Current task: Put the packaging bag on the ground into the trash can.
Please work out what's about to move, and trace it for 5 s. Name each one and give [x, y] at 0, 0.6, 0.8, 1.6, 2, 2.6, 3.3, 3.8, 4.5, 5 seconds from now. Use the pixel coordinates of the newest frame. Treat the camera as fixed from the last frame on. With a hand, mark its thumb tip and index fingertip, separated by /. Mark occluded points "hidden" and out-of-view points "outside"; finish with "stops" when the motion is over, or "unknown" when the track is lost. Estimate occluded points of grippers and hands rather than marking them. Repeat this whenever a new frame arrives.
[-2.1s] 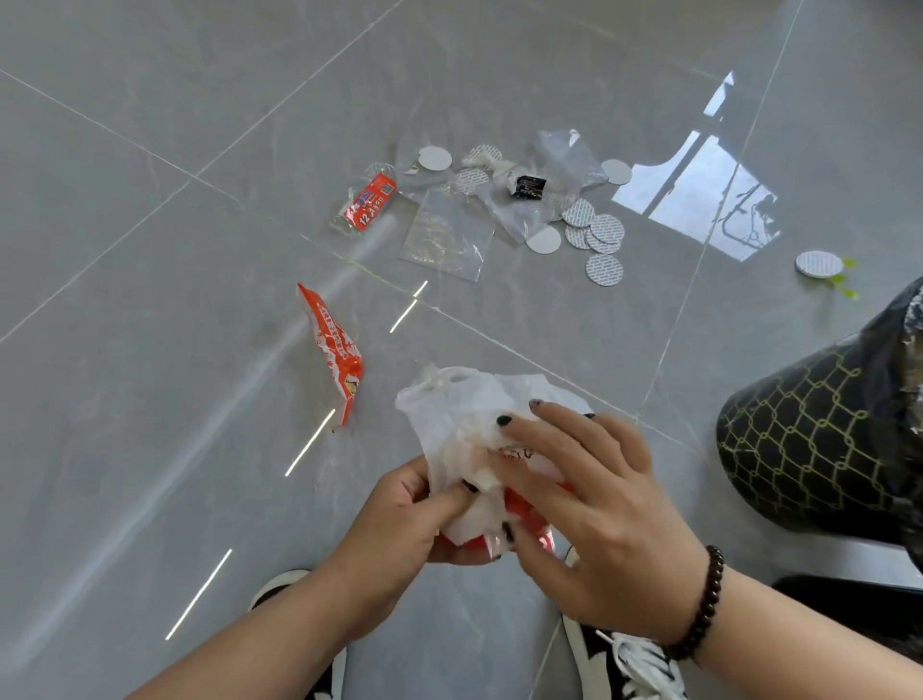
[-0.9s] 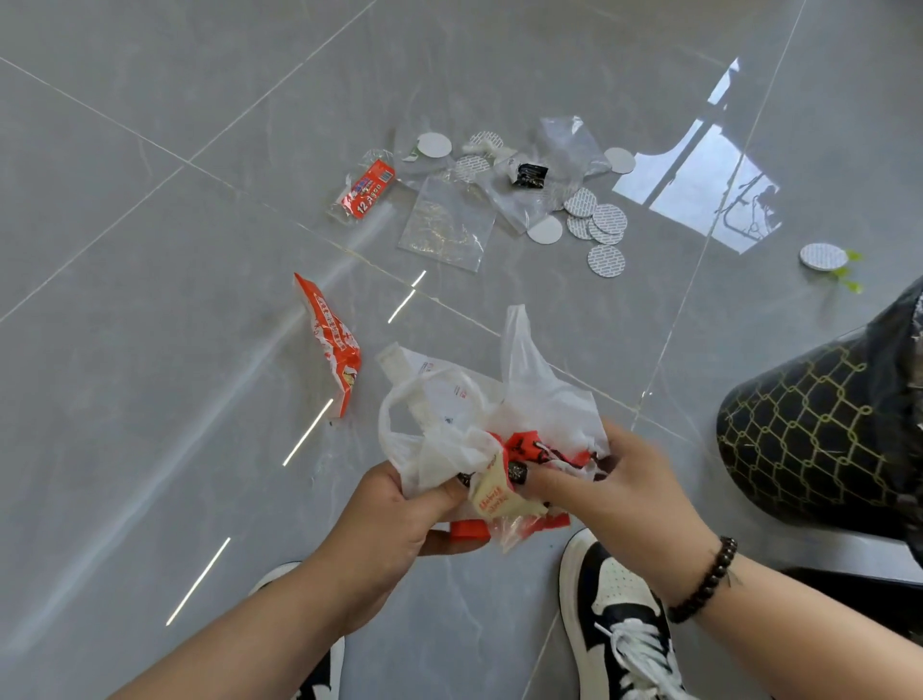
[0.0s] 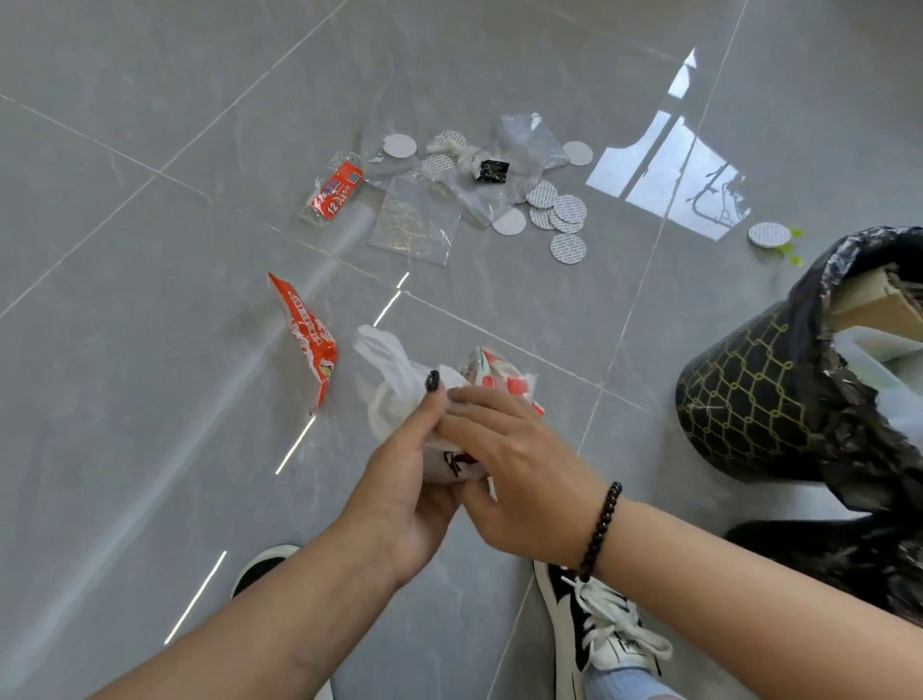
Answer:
crumpled white plastic bag with red wrappers: [433, 407] [896, 461] hidden hidden hidden outside [875, 384] [902, 405] [902, 405] hidden
black trash can with gold pattern: [815, 375] [815, 375] [815, 375] [815, 375] [815, 375] [815, 375] [872, 376] [866, 374] [669, 339] [669, 339]
left hand: [447, 383]/[482, 402] [839, 464]/[846, 428] outside outside unknown
right hand: [476, 469]/[431, 431] outside unknown

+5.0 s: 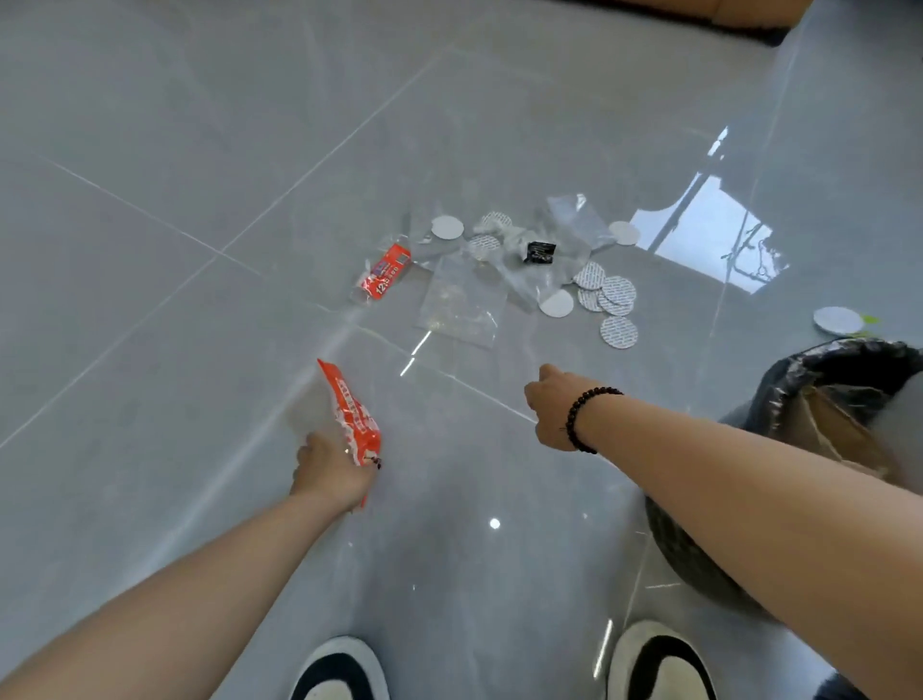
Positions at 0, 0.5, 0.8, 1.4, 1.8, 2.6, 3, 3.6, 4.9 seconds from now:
long orange snack wrapper: [353, 419] [368, 342] [327, 335] [369, 342] [367, 382] [332, 377] [318, 382] [331, 372] [804, 597]
clear square zip bag: [463, 300] [463, 300] [463, 300] [464, 351] [422, 448] [382, 459] [376, 464] [360, 392] [662, 419]
round printed sticker: [483, 248] [483, 248] [483, 248] [483, 248] [474, 309] [455, 436] [442, 447] [417, 402] [674, 395]
round printed sticker: hidden hidden hidden hidden hidden [436, 458] [430, 473] [395, 412] [676, 423]
left hand: [378, 458]/[342, 467] [387, 382]/[340, 334] [341, 371]/[298, 329] [363, 400]/[384, 376] [409, 398]/[416, 417] [354, 437]/[351, 418] [348, 445]/[338, 421] [359, 390]/[358, 380] [668, 398]/[663, 360]
right hand: [557, 421]/[547, 413] [474, 345]/[464, 305] [481, 369]/[477, 323] [487, 388]/[473, 375] [425, 438]/[407, 425] [464, 446]/[469, 418] [428, 458]/[444, 430] [401, 406]/[400, 404] [676, 437]/[669, 406]

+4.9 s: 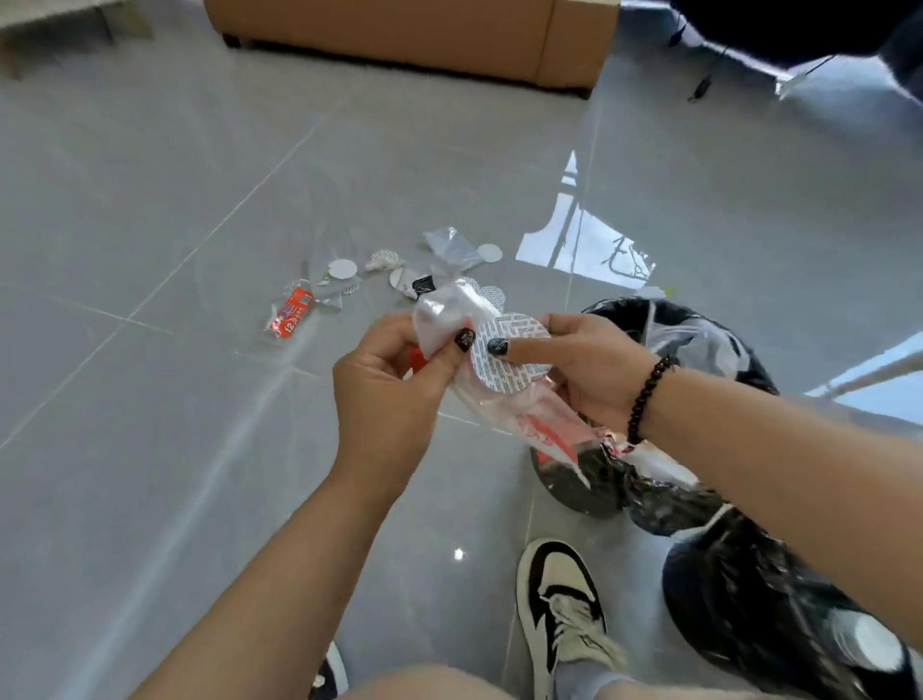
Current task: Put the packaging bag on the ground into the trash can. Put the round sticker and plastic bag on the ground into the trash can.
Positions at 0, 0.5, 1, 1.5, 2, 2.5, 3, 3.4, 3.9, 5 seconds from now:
long orange snack wrapper: [541, 426] [698, 423] [617, 352] [578, 347] [315, 238] stops
clear square zip bag: [476, 354] [715, 329] [642, 367] [600, 346] [303, 272] stops
black trash can with gold pattern: [656, 419] [656, 419] [656, 419] [625, 416] [616, 411] [481, 372] [346, 357] stops
round printed sticker: hidden hidden [660, 295] [660, 295] [660, 295] [660, 295] [660, 295] [660, 295] [659, 293] [496, 186]
thin green strip: hidden hidden [679, 302] [679, 302] [679, 302] [679, 302] [679, 302] [679, 302] [679, 288] [492, 211]
round printed sticker: [512, 351] [816, 332] [826, 391] hidden hidden hidden hidden hidden hidden hidden
round printed sticker: [498, 361] [821, 345] [711, 361] [646, 375] [611, 364] stops
left hand: [468, 335]/[459, 313] [785, 342]/[814, 315] [674, 351]/[690, 341] [629, 377]/[626, 371] [591, 371]/[579, 365] [450, 223]/[442, 215] [510, 247]/[517, 243] [581, 274]/[582, 266] [564, 323]/[569, 317] [486, 189]/[499, 165]
right hand: [487, 363]/[496, 353] [837, 315]/[834, 327] [852, 383]/[860, 398] [785, 427]/[772, 412] [784, 451]/[783, 439] [606, 400]/[614, 375] [537, 296]/[524, 300] [666, 301]/[664, 305] [651, 303]/[660, 292] [512, 213]/[516, 199]

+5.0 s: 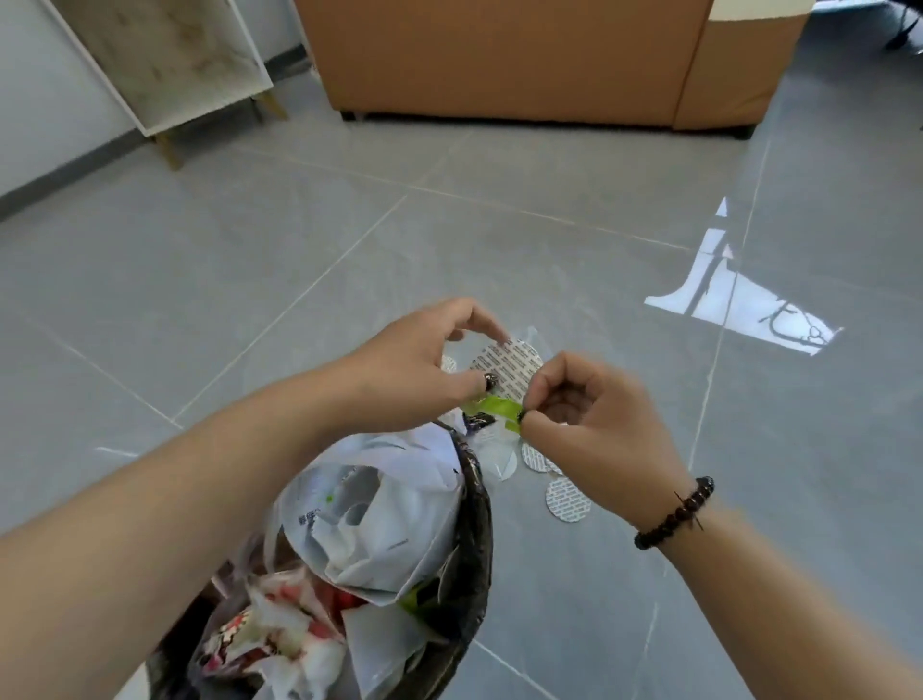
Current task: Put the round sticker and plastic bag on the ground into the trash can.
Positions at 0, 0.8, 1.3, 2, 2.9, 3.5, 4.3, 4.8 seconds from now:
black trash can with gold pattern: [339, 570] [339, 570] [304, 537] [32, 470] [235, 425] stops
round printed sticker: [508, 369] [280, 516] [280, 516] [280, 516] hidden hidden hidden hidden
thin green strip: [498, 410] [278, 669] [278, 669] [278, 669] hidden hidden hidden hidden
round printed sticker: [568, 498] hidden hidden hidden [545, 488] [470, 494] [472, 490] [462, 497]
round printed sticker: [560, 435] [560, 435] [560, 435] [560, 435] [560, 435] [542, 446] [475, 486] [465, 495]
round printed sticker: [547, 455] [547, 455] [547, 455] [547, 455] [547, 455] [547, 455] [543, 455] [533, 473]
left hand: [485, 380]/[511, 338] [204, 460]/[196, 395] [146, 404]/[138, 393] [141, 384]/[160, 363] [527, 476]/[528, 468] [472, 473]/[474, 469] [492, 450]/[502, 471] [482, 457]/[483, 471]
right hand: [527, 423]/[527, 414] [429, 512]/[429, 484] [327, 502]/[320, 505] [461, 461]/[466, 454] [552, 485]/[561, 483] [546, 459]/[552, 425] [506, 450]/[533, 420] [524, 470]/[535, 459]

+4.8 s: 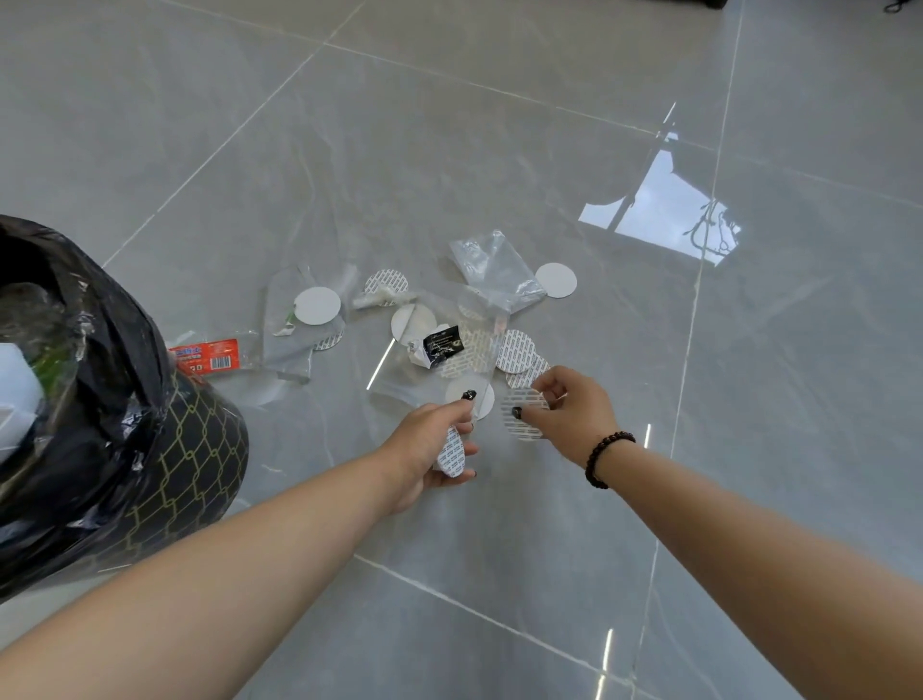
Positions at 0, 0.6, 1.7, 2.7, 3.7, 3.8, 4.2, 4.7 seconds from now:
round printed sticker: [450, 453] [456, 458] [444, 479] [438, 428] [429, 396] [421, 397] [406, 404] [424, 386]
round printed sticker: [451, 449] [458, 452] [443, 475] [437, 425] [429, 394] [420, 395] [404, 402] [422, 385]
round printed sticker: [526, 413] [494, 464] [447, 470] [440, 424] [432, 393] [424, 394] [409, 402] [428, 385]
round printed sticker: [526, 374] [531, 368] [529, 356] [546, 387] [529, 348] [530, 326] [538, 335] [549, 347]
round printed sticker: [513, 351] [513, 351] [511, 355] [550, 388] [533, 349] [534, 326] [541, 332] [551, 339]
round white sticker: [470, 395] [470, 395] [470, 395] [470, 395] [510, 366] [511, 351] [482, 334] [545, 365]
left hand: [473, 402]/[471, 418] [499, 453]/[495, 433] [439, 452]/[445, 432] [428, 413]/[437, 388] [419, 383]/[434, 355] [412, 384]/[426, 356] [391, 396]/[412, 363] [422, 384]/[416, 341]
right hand: [521, 413]/[534, 398] [508, 384]/[541, 355] [499, 370]/[527, 341] [529, 396]/[527, 386] [528, 368]/[504, 346] [528, 338]/[511, 326] [465, 338]/[488, 321] [530, 347]/[541, 332]

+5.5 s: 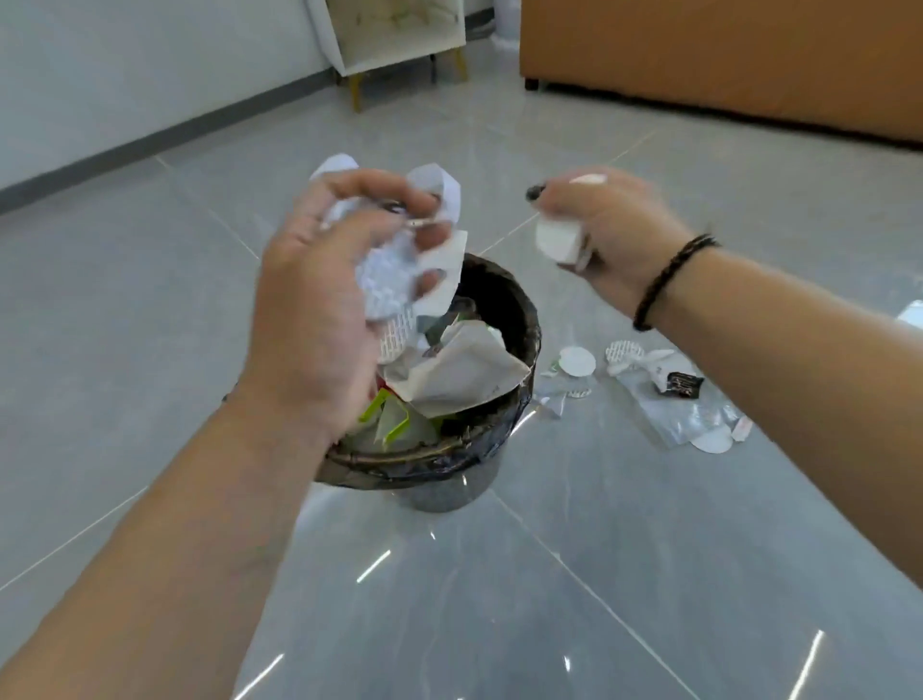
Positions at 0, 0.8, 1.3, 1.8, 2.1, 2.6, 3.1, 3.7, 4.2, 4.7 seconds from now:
round printed sticker: [385, 277] [341, 412] stops
clear plastic bag with black label: hidden hidden hidden [678, 400] [668, 409] [669, 437] [711, 404] [677, 446] [732, 451] [712, 377]
left hand: [405, 226]/[411, 194] [308, 309]/[310, 280] [704, 398]/[694, 379] [672, 451]/[673, 424] [641, 481]/[657, 452] [661, 508]/[663, 499] [706, 453]/[683, 468] [700, 474]/[693, 455] [723, 475]/[727, 453] [691, 369]/[692, 351]
right hand: [532, 207]/[542, 194] [529, 264]/[522, 240] [718, 392]/[713, 391] [749, 442]/[749, 438] [735, 424]/[750, 420] [722, 408]/[720, 403] [821, 400]/[829, 390] [753, 502]/[750, 488] [811, 461]/[830, 443] [776, 401]/[750, 386]

